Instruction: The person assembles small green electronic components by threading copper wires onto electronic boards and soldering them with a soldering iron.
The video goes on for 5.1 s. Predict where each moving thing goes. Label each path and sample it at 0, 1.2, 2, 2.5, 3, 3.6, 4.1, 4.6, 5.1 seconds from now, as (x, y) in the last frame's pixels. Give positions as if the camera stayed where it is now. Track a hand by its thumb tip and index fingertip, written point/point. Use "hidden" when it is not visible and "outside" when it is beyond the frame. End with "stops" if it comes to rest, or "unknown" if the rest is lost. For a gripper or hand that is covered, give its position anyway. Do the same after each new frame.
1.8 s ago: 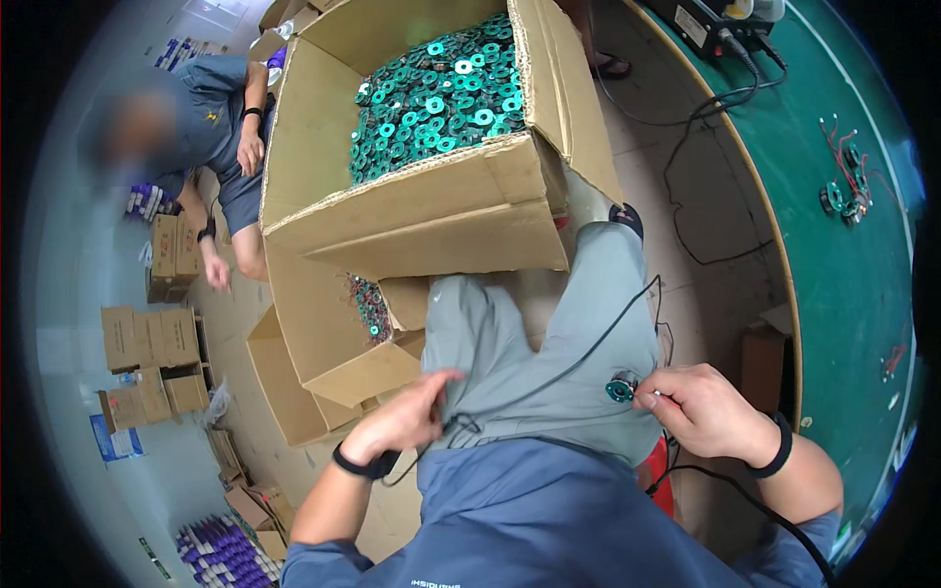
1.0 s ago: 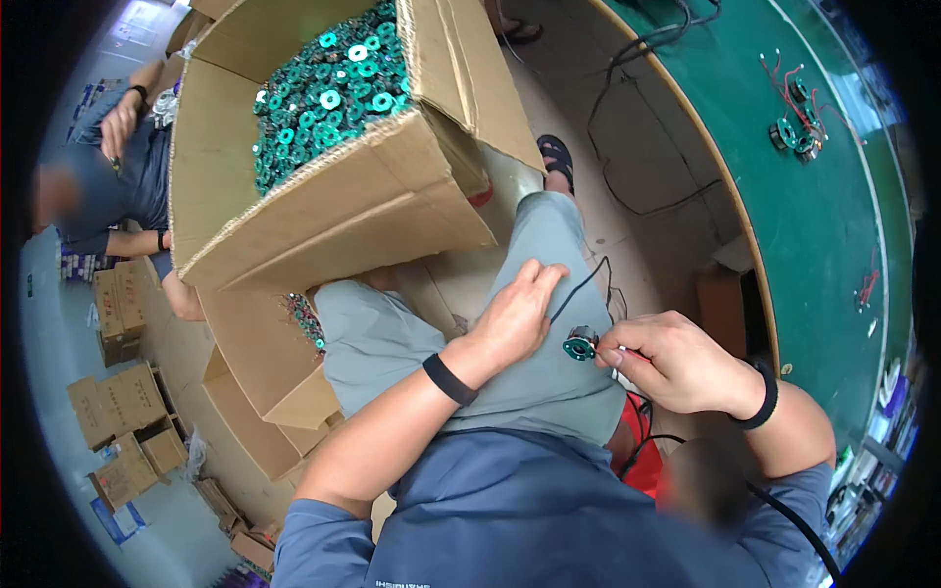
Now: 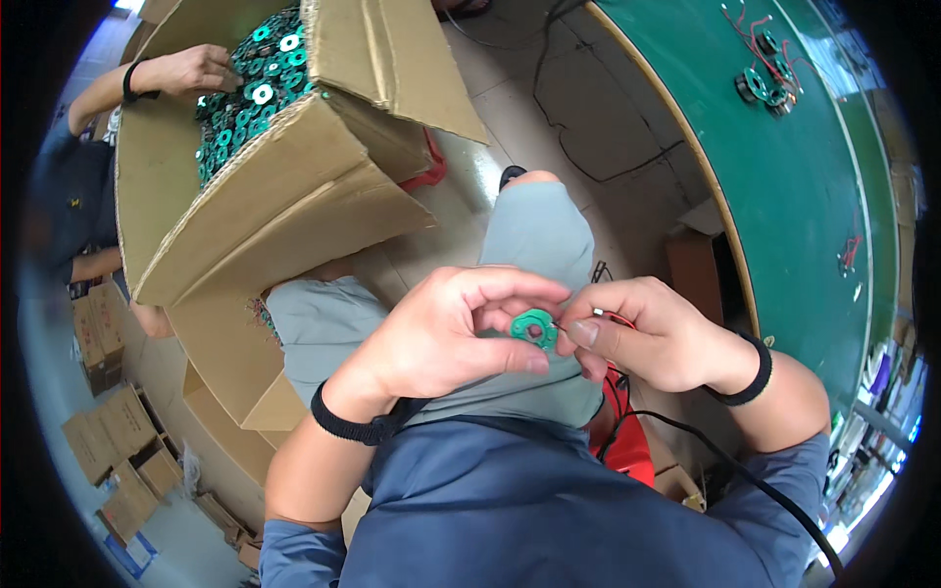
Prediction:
green round coil component: (534, 331) (501, 319) (493, 309) (499, 317) (494, 336) (499, 336) (502, 336) (501, 329) (525, 328)
red wire lead with white connector: (595, 316) hidden (539, 322) (538, 330) (537, 337) (539, 336) (541, 344) (536, 343) hidden
left hand: (530, 372)/(559, 281) (510, 351)/(520, 299) (504, 340)/(513, 285) (508, 346)/(511, 296) (502, 360)/(508, 308) (510, 358)/(514, 307) (514, 356)/(516, 306) (511, 346)/(514, 297) (527, 350)/(534, 296)

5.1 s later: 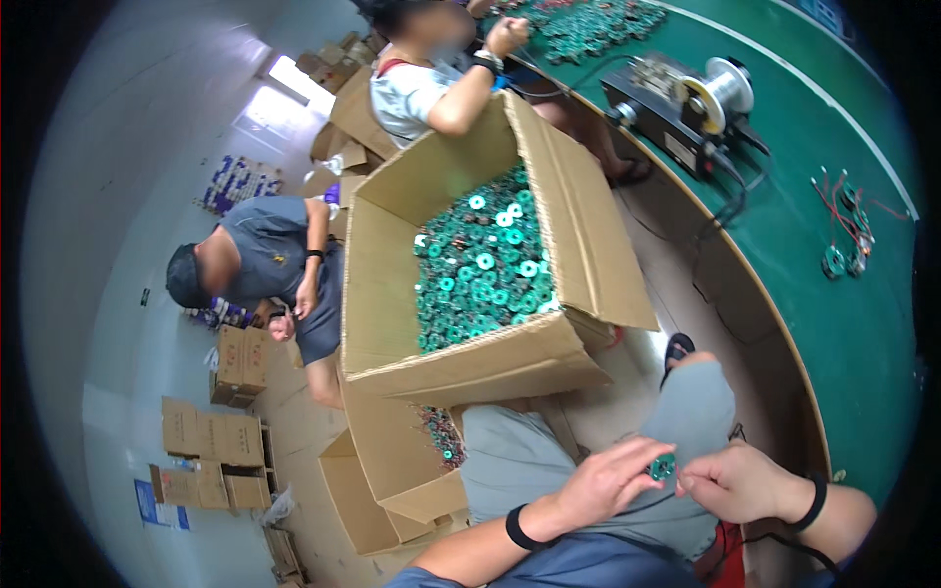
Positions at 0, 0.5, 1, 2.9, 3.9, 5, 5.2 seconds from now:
green round coil component: (660, 466) (664, 463) (664, 469) (650, 475) stops
left hand: (659, 482)/(670, 444) (658, 478)/(671, 440) (658, 483)/(673, 445) (653, 495)/(661, 457) stops

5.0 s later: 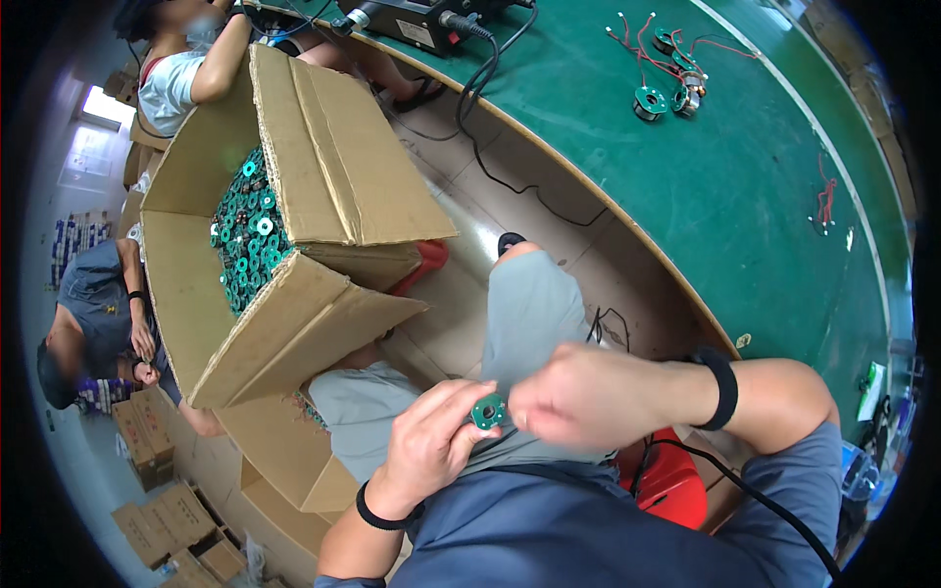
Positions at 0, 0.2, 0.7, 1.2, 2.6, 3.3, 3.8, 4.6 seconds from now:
right hand: (537, 416)/(547, 420) (537, 403)/(548, 407) (541, 416)/(554, 417) (529, 402)/(542, 407) (542, 403)/(555, 407) (544, 401)/(554, 406) (539, 408)/(549, 413) (537, 395)/(545, 393)

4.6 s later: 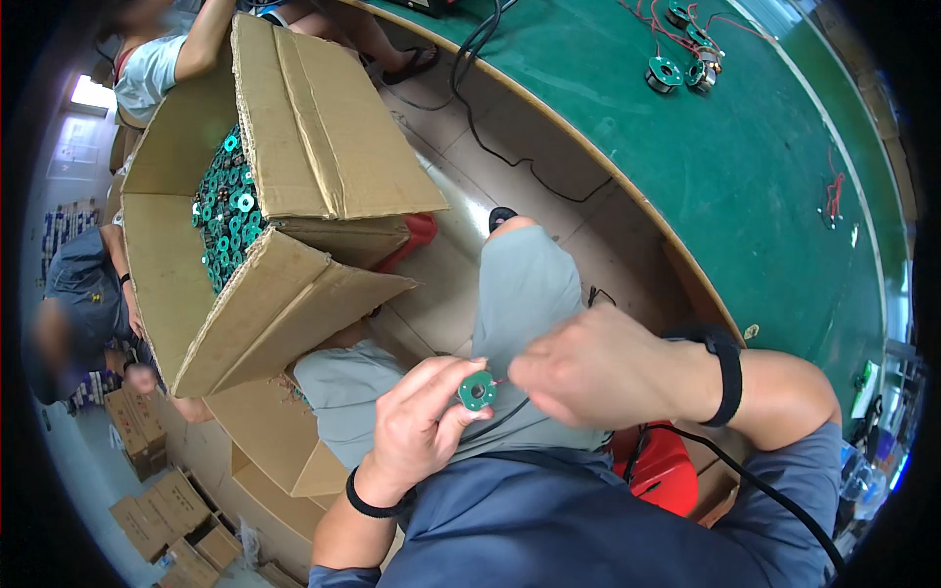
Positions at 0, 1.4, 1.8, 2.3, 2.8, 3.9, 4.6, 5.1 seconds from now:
green round coil component: (476, 390) (474, 394) (477, 394) (472, 387) (463, 378) (467, 350) (359, 388) (185, 408)
red wire lead with white connector: (501, 382) hidden hidden (499, 382) hidden hidden (854, 198) hidden
left hand: (495, 407)/(481, 365) (491, 412)/(481, 370) (491, 412)/(484, 371) (485, 411)/(481, 369) (474, 397)/(469, 355) (493, 370)/(490, 329) (387, 410)/(373, 367) (201, 414)/(181, 383)
right hand: (534, 384)/(543, 381) (546, 401)/(541, 393) (538, 412)/(536, 404) (536, 411)/(540, 409) (529, 394)/(534, 395) (529, 357)/(529, 350) (837, 204)/(850, 177) (741, 277)/(769, 218)

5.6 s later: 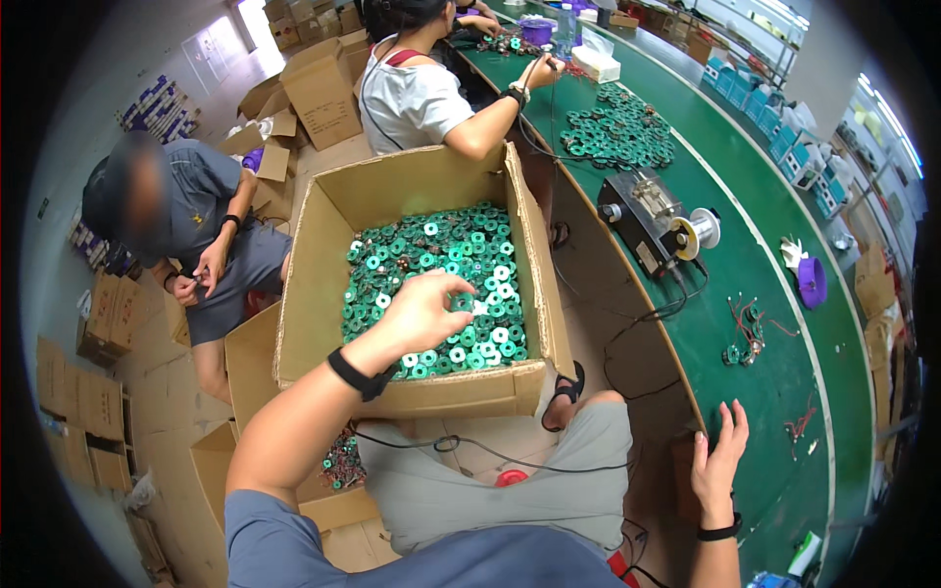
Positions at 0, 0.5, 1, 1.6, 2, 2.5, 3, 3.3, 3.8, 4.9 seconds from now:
green round coil component with red wire: (732, 354) (732, 354) (732, 354) (732, 354) (727, 344) (728, 368) (488, 476) (484, 500) (486, 485) (481, 494)
left hand: (466, 321)/(466, 296) (511, 321)/(509, 308) (510, 319)/(510, 302) (321, 436)/(320, 417) (372, 502)/(370, 487) (441, 488)/(446, 473) (503, 477)/(522, 448) (502, 505)/(501, 446) (497, 501)/(504, 469) (491, 507)/(495, 483)
right hand: (706, 438)/(727, 407) (705, 438)/(727, 410) (701, 440)/(722, 413) (721, 369)/(737, 339) (722, 350)/(731, 331) (719, 372)/(735, 344) (518, 499)/(517, 466) (501, 502)/(487, 480) (518, 499)/(516, 492) (510, 502)/(514, 499)

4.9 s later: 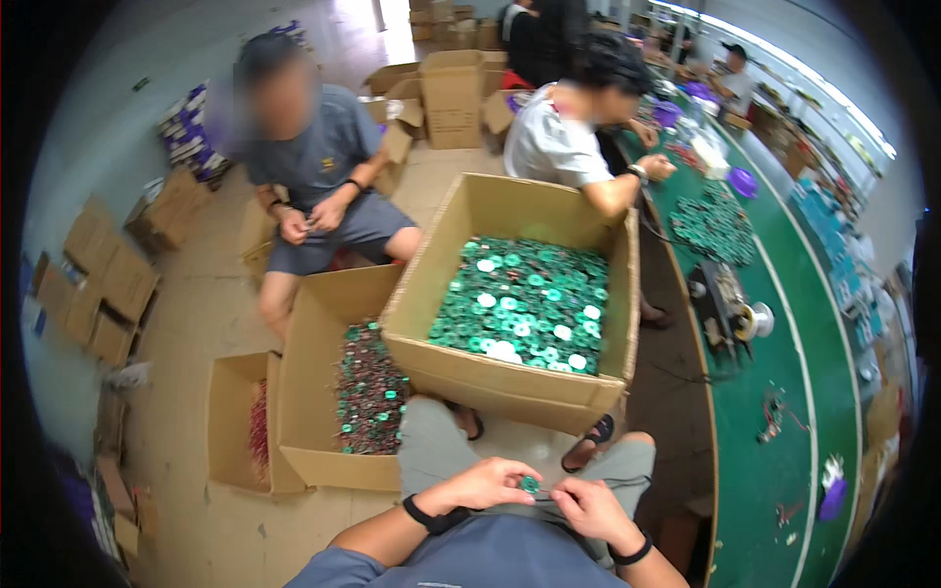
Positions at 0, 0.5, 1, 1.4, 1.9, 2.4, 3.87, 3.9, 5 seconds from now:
green round coil component with red wire: (528, 485) (528, 479) (537, 489) (577, 500) (576, 504) (579, 502) (587, 492) stops
left hand: (531, 500)/(540, 481) (530, 495)/(539, 475) (539, 503)/(550, 487) (582, 515)/(579, 498) (575, 517)/(573, 505) (575, 514)/(579, 501) (586, 505)/(593, 492) stops
right hand: (556, 496)/(557, 496) (552, 494)/(552, 496) (566, 505)/(571, 506) (600, 516)/(598, 515) (601, 515)/(602, 514) (605, 514)/(601, 513) (615, 506)/(612, 505) (616, 503)/(613, 502) (612, 518)/(613, 519)

